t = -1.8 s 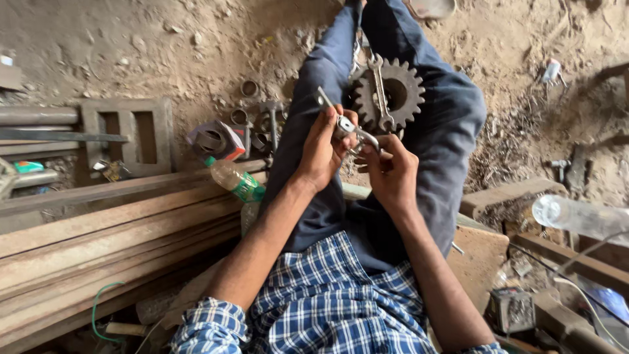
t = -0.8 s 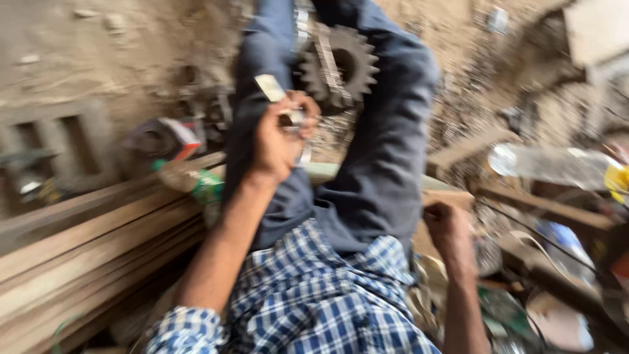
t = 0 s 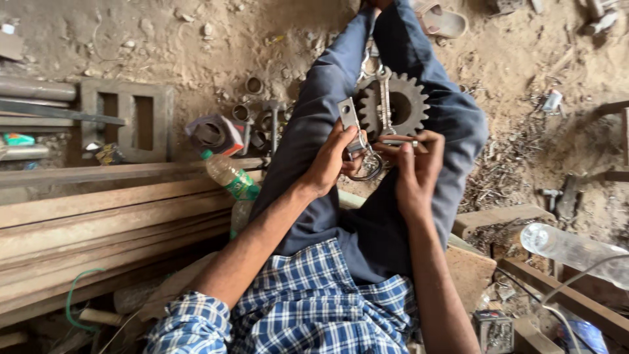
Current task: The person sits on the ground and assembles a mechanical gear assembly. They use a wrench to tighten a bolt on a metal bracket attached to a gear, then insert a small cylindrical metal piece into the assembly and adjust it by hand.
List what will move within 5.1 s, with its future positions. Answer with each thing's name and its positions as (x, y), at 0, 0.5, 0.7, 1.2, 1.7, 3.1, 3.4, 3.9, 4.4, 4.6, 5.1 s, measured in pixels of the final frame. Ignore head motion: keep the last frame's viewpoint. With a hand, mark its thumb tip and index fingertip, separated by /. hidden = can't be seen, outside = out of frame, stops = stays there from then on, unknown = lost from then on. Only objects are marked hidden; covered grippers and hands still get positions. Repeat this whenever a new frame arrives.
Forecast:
flat metal bracket with rolled eye: (351, 125) (332, 112) (332, 114) (338, 114) (353, 122) (354, 124) (377, 122) (375, 130) (371, 131) (388, 137) (387, 141)
U-shaped metal clamp: (368, 165) (392, 157) (417, 137) (411, 103) (404, 101) stops
small steel bolt: (400, 143) (452, 130) (473, 125) (453, 87) (438, 133) (378, 148) hidden hidden hidden hidden (377, 155)
left hand: (352, 126)/(362, 134) (333, 116)/(340, 125) (332, 115)/(335, 126) (339, 116)/(342, 128) (343, 117)/(357, 132) (350, 123)/(363, 125) (351, 128)/(371, 124) (336, 130)/(332, 131) (316, 72)/(301, 72) (335, 113)/(335, 101) (368, 163)/(369, 151)
right hand: (406, 146)/(414, 142) (420, 143)/(424, 135) (461, 116)/(474, 107) (454, 71)/(467, 75) (436, 126)/(442, 122) (357, 149)/(374, 122) (382, 146)/(397, 126) (377, 150)/(395, 131) (373, 151)/(391, 133) (387, 154)/(405, 140) (384, 157)/(406, 142)

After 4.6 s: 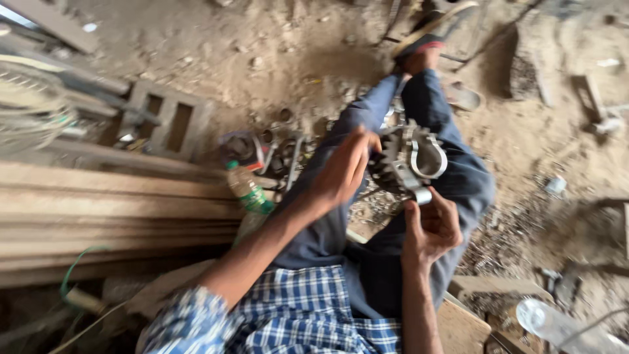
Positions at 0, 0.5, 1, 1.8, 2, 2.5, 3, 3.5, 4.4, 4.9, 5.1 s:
flat metal bracket with rolled eye: (413, 184) (411, 188) (408, 188) (402, 194) (402, 199) (404, 203) (402, 203) (393, 204) stops
left hand: (372, 152)/(375, 141) (391, 204)/(393, 193) (392, 205)/(395, 192) (384, 194)/(390, 184) (386, 198)/(391, 186) (389, 201)/(396, 193) (392, 203)/(397, 193) (385, 196)/(391, 188) (389, 194)/(393, 185) stops
right hand: (409, 199)/(429, 190) (405, 201)/(429, 193) (402, 201)/(425, 192) (414, 200)/(415, 195) (418, 198)/(407, 200) (423, 202)/(400, 213) (419, 207)/(398, 215) (419, 198)/(405, 205) (417, 191)/(404, 199) (408, 190)/(395, 205) (416, 198)/(404, 209)

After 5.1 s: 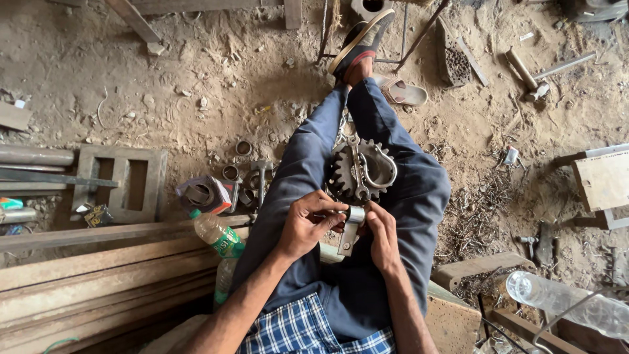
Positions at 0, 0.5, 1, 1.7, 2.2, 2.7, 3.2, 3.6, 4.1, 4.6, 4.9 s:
left hand: (345, 219)/(346, 209) (342, 212)/(343, 206) stops
right hand: (371, 213)/(364, 225) (367, 206)/(361, 217) (373, 203)/(363, 218) (359, 212)/(358, 218) (365, 207)/(360, 221) (356, 211)/(355, 217) (359, 211)/(358, 215) (360, 213)/(357, 214) (360, 214)/(355, 210) (364, 210)/(363, 223) (362, 216)/(360, 218)

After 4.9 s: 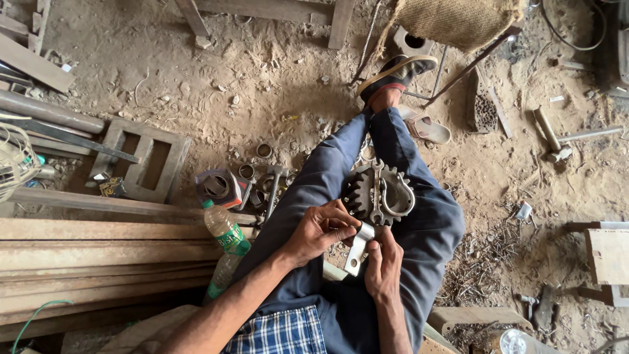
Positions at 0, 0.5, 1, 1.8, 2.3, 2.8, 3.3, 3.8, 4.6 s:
flat metal bracket with rolled eye: (361, 246) (360, 250) (357, 252) (357, 247) (355, 240) (358, 243) (355, 242) (355, 240) (364, 230)
right hand: (374, 241)/(371, 243) (377, 238)/(371, 246) (371, 236)/(368, 246) (374, 236)/(372, 241) (373, 232)/(371, 230) (374, 229)/(368, 239) (370, 237)/(367, 227) (378, 228)/(367, 230) (370, 233)/(371, 234)

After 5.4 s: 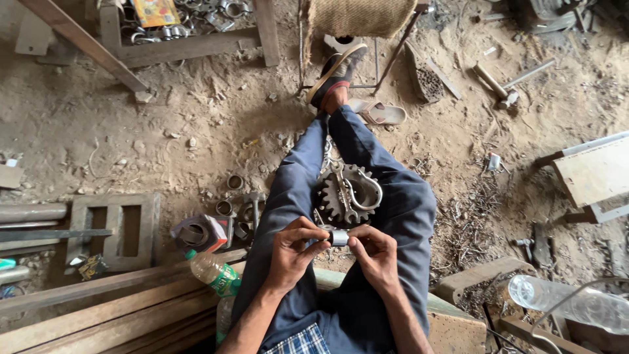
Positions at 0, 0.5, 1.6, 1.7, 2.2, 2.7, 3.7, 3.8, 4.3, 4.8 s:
flat metal bracket with rolled eye: (339, 238) (345, 228) (339, 223) (341, 223) (345, 226) (348, 224) (348, 224) (348, 224) (339, 225) (333, 225)
small steel bolt: hidden (357, 233) (331, 227) (329, 226) (334, 226) (336, 222) (337, 222) (335, 224) hidden hidden
left hand: (330, 246)/(328, 236) (334, 243)/(335, 236) (327, 230)/(331, 224) (328, 232)/(331, 225) (331, 230)/(333, 225) (328, 226)/(331, 231) (322, 232)/(320, 209) (326, 233)/(324, 211) (328, 226)/(328, 235) (319, 225)/(322, 240)
right hand: (349, 239)/(347, 237) (357, 235)/(357, 229) (350, 235)/(350, 224) (352, 233)/(351, 223) (355, 232)/(354, 223) (358, 230)/(357, 221) (358, 230)/(357, 222) (358, 230)/(357, 222) (352, 235)/(351, 225) (346, 238)/(344, 229)

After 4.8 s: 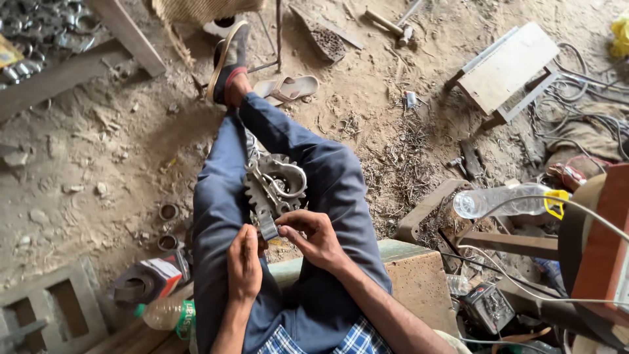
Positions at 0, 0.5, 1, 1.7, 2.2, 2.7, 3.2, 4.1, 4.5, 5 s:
left hand: (250, 228)/(260, 241) (249, 228)/(262, 246) (242, 224)/(263, 242) (251, 224)/(260, 248) (252, 222)/(263, 245) (257, 223)/(263, 241) (252, 223)/(260, 253) (237, 229)/(248, 240) (278, 238)/(264, 222) (279, 237)/(266, 221)

